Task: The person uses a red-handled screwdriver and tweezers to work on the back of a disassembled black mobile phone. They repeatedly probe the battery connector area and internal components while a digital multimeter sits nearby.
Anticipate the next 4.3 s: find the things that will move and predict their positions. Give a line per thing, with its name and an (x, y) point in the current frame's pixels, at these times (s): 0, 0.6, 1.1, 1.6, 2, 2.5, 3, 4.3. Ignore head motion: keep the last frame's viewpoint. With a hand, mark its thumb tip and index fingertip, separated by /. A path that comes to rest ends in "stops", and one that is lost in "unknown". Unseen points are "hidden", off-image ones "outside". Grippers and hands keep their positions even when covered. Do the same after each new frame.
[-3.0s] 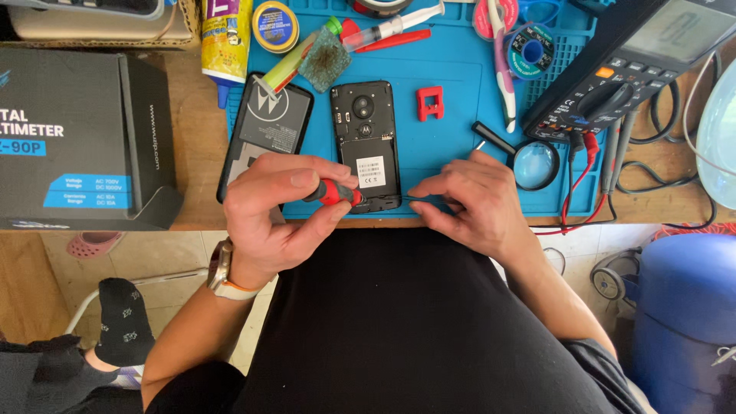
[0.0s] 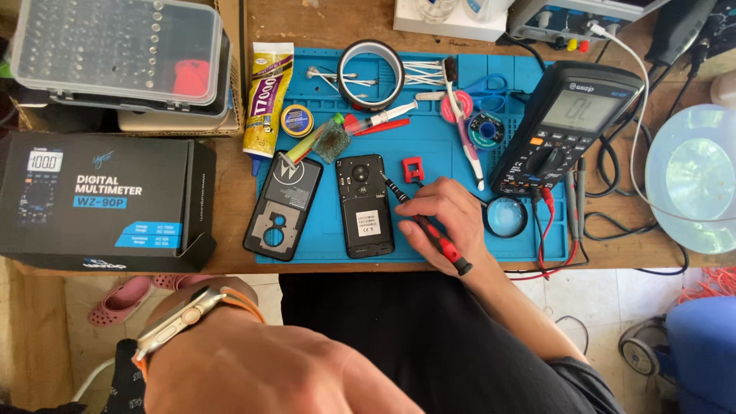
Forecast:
red and black screwdriver: (437, 238) (435, 241) (431, 223) (440, 209) (461, 200) (403, 227) (396, 235) hidden
right hand: (403, 224)/(401, 211) (405, 224)/(401, 212) (405, 226)/(418, 212) (432, 218)/(461, 202) (459, 217)/(482, 220) (392, 235)/(407, 225) (392, 243)/(405, 231) (351, 241)/(355, 239)

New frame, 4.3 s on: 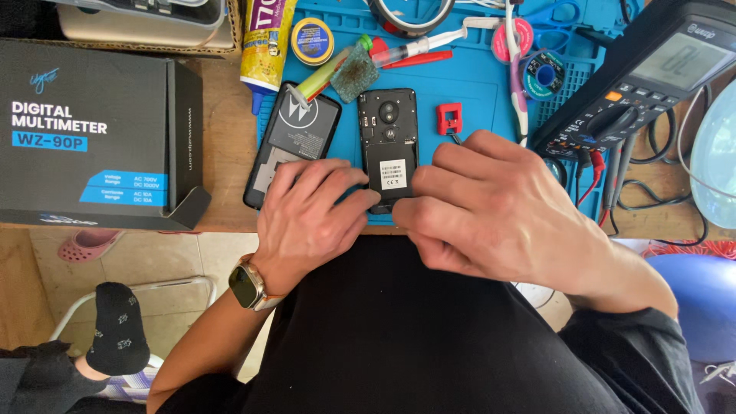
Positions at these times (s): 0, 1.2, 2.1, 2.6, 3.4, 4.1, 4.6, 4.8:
red and black screwdriver: hidden (425, 231) (423, 231) (436, 213) (427, 227) (449, 247) (451, 258) (440, 246)
left hand: (356, 191)/(372, 196) (384, 204)/(381, 197) (385, 209)/(380, 207) (359, 203)/(375, 206) (388, 213)/(382, 206) (402, 231)/(392, 220) (400, 234)/(392, 224) (397, 233)/(386, 225)
right hand: (402, 215)/(405, 212) (424, 244)/(447, 245) (411, 259)/(433, 255) (439, 228)/(460, 223) (422, 248)/(448, 245) (477, 304)/(463, 241) (489, 305)/(460, 246) (439, 278)/(455, 242)

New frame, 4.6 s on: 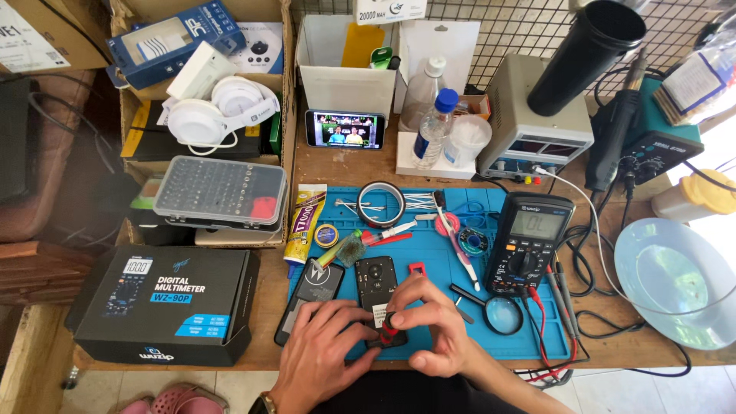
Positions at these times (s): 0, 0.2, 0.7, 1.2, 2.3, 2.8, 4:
red and black screwdriver: (389, 329) (386, 327) (384, 329) (386, 325) (367, 321) (384, 315) hidden
black tweezers: (462, 313) (462, 313) (462, 313) (462, 313) (462, 313) (445, 304) (420, 340)
phone back cover with Motorola logo: (308, 301) (308, 301) (308, 301) (323, 296) stops
left hand: (380, 346)/(373, 338) (378, 345)/(369, 338) (375, 340)/(372, 325) (372, 327)/(381, 312) (360, 324)/(369, 321) (380, 325)/(388, 320) (408, 339)/(402, 329)
right hand: (414, 357)/(395, 324) (390, 352)/(393, 323) (416, 366)/(388, 329) (410, 362)/(385, 323) (457, 306)/(458, 299) (450, 303)/(452, 294) (439, 339)/(438, 341)

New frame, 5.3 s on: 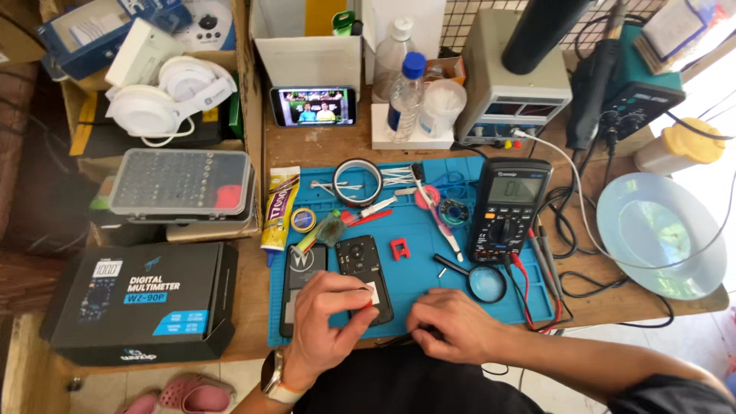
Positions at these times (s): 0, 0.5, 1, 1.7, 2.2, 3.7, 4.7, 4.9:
red and black screwdriver: (371, 307) (353, 297) (354, 296) (357, 295) (344, 303) hidden (356, 313) (357, 315)
black tweezers: (405, 337) (422, 340) (426, 320) (428, 318) (422, 310) (415, 306) stops
left hand: (375, 309)/(367, 297) (360, 306)/(346, 295) (361, 302)/(349, 291) (350, 299)/(353, 292) (346, 317)/(334, 300) (366, 314)/(372, 308) (365, 325)/(352, 309) (362, 324)/(352, 314)
right hand: (420, 333)/(419, 335) (428, 329)/(432, 336) (396, 341)/(423, 318) (415, 315)/(437, 311) (410, 301)/(431, 310) (404, 298)/(426, 307) stops

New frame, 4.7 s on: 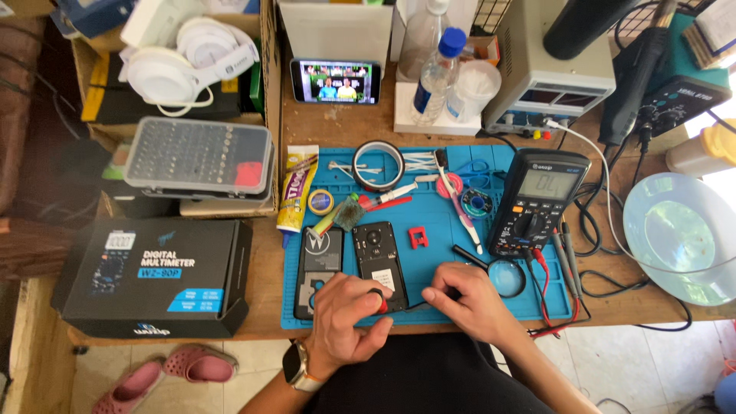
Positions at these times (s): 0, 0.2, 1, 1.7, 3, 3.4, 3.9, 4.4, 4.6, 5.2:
black tweezers: (435, 300) (432, 301) (435, 305) (432, 294) (433, 285) stops
left hand: (388, 316)/(377, 300) (385, 315)/(377, 305) (385, 310)/(377, 298) (375, 306)/(375, 297) (379, 305)/(381, 294) stops
right hand: (424, 290)/(447, 301) (421, 292)/(445, 303) (425, 313)/(451, 306) (422, 297)/(446, 304) (437, 287)/(450, 304) stops

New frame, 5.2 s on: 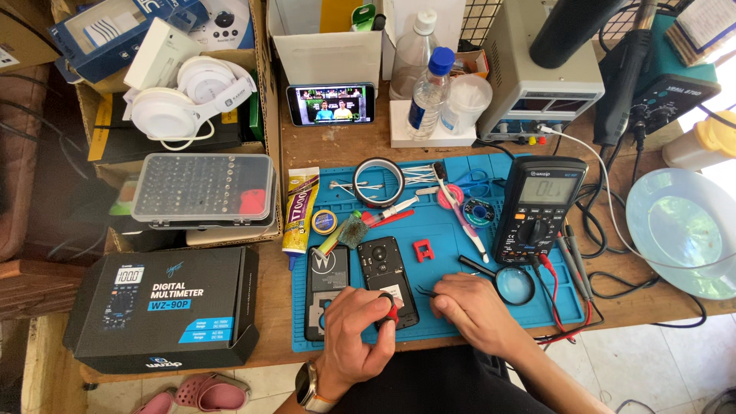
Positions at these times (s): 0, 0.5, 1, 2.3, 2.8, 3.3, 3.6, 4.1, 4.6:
right hand: (438, 297)/(442, 317) (440, 296)/(443, 318) (425, 305)/(452, 313) stops

